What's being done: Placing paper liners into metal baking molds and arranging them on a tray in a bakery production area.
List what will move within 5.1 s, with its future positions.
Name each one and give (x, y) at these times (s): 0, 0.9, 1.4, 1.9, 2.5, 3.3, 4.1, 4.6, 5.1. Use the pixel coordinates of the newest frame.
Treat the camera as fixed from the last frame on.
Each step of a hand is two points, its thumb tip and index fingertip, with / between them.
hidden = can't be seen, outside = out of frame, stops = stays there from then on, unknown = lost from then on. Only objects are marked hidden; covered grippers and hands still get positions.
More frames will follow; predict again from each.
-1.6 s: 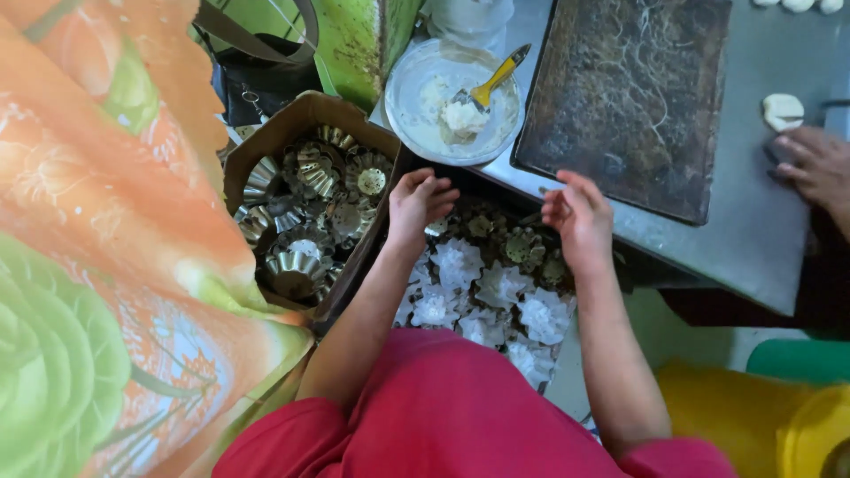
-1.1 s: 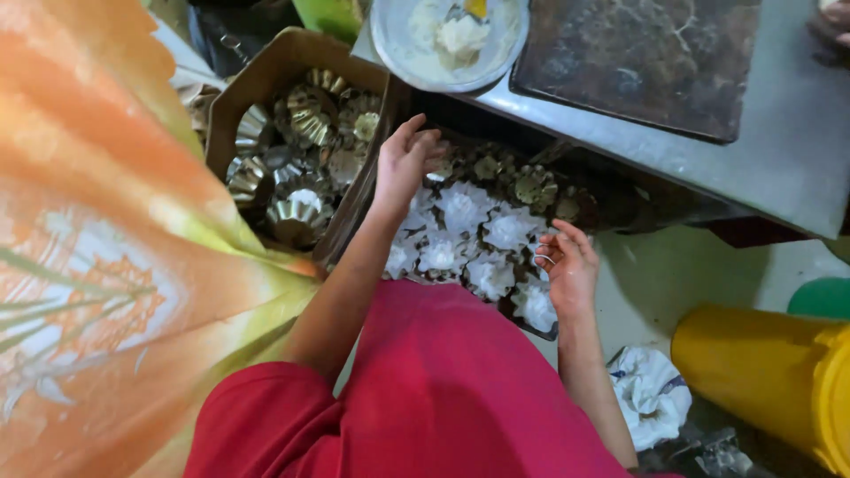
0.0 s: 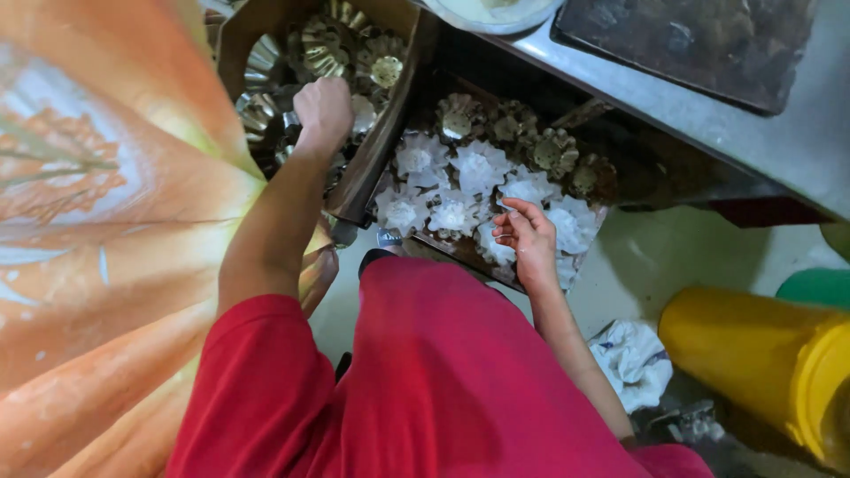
white paper liner: hidden hidden hidden hidden hidden outside (531, 116) (597, 97) outside
left hand: (332, 103)/(338, 101) (341, 91)/(334, 94) (331, 154)/(333, 135) (354, 354)/(354, 354) outside outside outside outside outside
right hand: (513, 211)/(504, 201) (533, 225)/(527, 211) (522, 206)/(511, 196) (518, 195)/(504, 188) (589, 209)/(587, 194) (569, 189)/(565, 173) (563, 133)/(552, 119) (631, 111)/(631, 105) (521, 1)/outside

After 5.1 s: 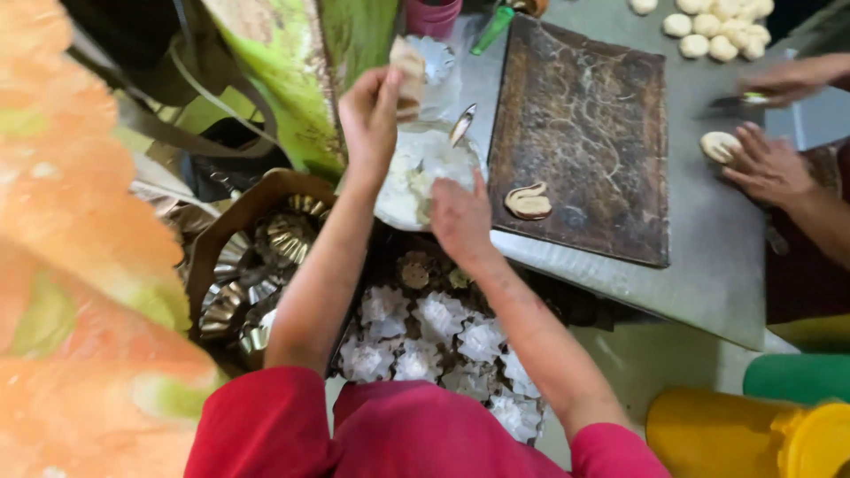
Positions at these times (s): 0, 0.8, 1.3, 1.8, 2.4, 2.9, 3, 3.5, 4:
white paper liner: (449, 170) (522, 278) (601, 324) (547, 318) (545, 312) (543, 310) (546, 310) (553, 311) (553, 311)
brown paper liner: (406, 76) (478, 301) (530, 285) (509, 300) (505, 289) (508, 288) (516, 290) stops
left hand: (397, 74)/(408, 79) (471, 274)/(472, 276) (536, 312)/(537, 307) (496, 336)/(500, 327) (512, 310)/(507, 309) (514, 327)/(510, 325) (530, 361)/(528, 349) (438, 64)/(448, 67) (431, 77)/(438, 82)
right hand: (441, 201)/(434, 195) (518, 313)/(510, 301) (591, 341)/(587, 331) (536, 347)/(537, 337) (532, 320)/(538, 329) (521, 324)/(530, 329) (529, 326)/(536, 320) (543, 341)/(544, 325) (534, 334)/(531, 320)

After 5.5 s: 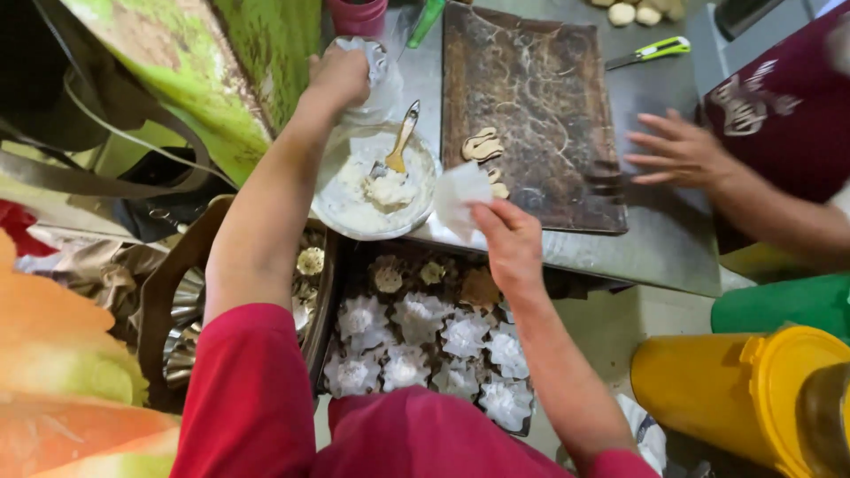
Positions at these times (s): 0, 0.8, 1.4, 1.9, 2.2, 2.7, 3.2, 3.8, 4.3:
white paper liner: (461, 198) (421, 154) (441, 215) (472, 291) (441, 274) (442, 278) (436, 281) stops
white paper liner: (365, 58) (366, 20) (405, 228) (407, 260) (392, 276) stops
left hand: (353, 81)/(361, 93) (353, 35)/(354, 43) (390, 225)/(393, 232) (416, 288)/(416, 287) (402, 298)/(401, 301) (405, 309)/(399, 306) (401, 306)/(398, 305) (402, 299)/(402, 284) (402, 307)/(403, 285)
right hand: (475, 208)/(469, 204) (445, 154)/(432, 159) (435, 255)/(422, 243) (477, 292)/(473, 287) (437, 295)/(440, 295) (441, 309)/(433, 297) (439, 294)/(431, 289) (421, 288)/(423, 268) (422, 290)/(420, 268)

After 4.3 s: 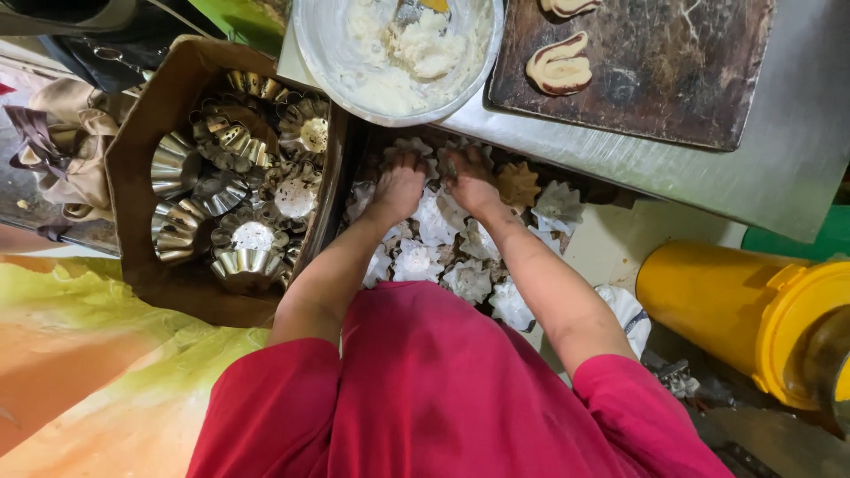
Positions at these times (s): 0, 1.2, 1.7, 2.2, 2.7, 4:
white paper liner: (408, 157) (416, 142) stops
left hand: (420, 192)/(423, 167) (434, 166)/(426, 169) (381, 201)/(386, 202) (414, 225)/(412, 202) (459, 221)/(463, 209) (476, 290)/(485, 283)
right hand: (446, 178)/(447, 150) (541, 226)/(532, 218) (469, 235)/(478, 215) (517, 239)/(519, 224) (522, 252)/(532, 235) (506, 305)/(515, 280)

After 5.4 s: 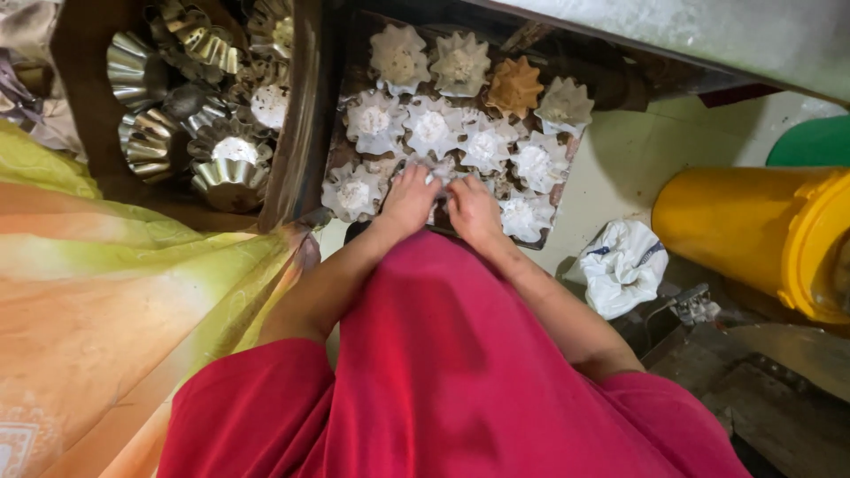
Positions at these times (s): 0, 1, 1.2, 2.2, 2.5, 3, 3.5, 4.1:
left hand: (429, 196)/(437, 186) (361, 199)/(360, 196) (369, 196)/(365, 192) (359, 205)/(360, 192) (359, 205)/(362, 190) (348, 208)/(350, 196) (346, 206)/(349, 195) (339, 219)/(340, 208)
right hand: (451, 201)/(449, 191) (405, 191)/(401, 181) (405, 194)/(399, 179) (541, 128)/(545, 126) (525, 122)/(523, 101) (490, 101)/(492, 71) (481, 111)/(479, 95) (467, 65)/(463, 61)

